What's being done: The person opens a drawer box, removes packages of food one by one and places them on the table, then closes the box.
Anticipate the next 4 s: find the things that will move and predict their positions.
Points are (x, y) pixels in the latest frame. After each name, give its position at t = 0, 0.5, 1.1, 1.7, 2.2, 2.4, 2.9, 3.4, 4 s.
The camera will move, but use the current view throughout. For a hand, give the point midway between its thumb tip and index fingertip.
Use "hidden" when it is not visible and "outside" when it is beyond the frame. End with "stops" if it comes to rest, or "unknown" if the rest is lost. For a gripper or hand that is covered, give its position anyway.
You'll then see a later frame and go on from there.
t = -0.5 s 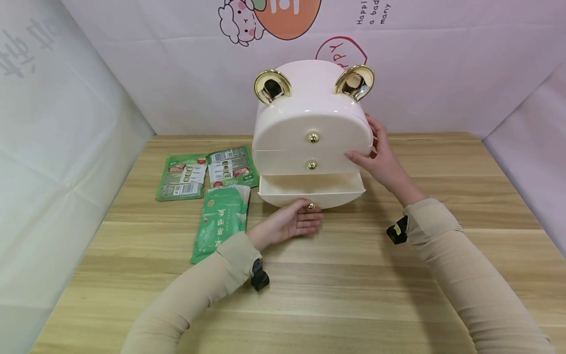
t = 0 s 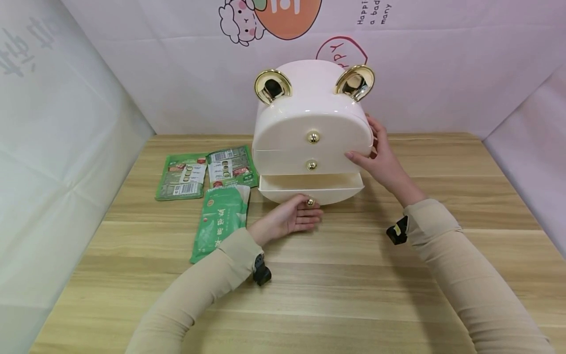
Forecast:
left hand: (320, 203) (320, 199) (318, 194) (317, 191) (317, 189) (317, 189) (316, 188) (316, 187) (321, 202)

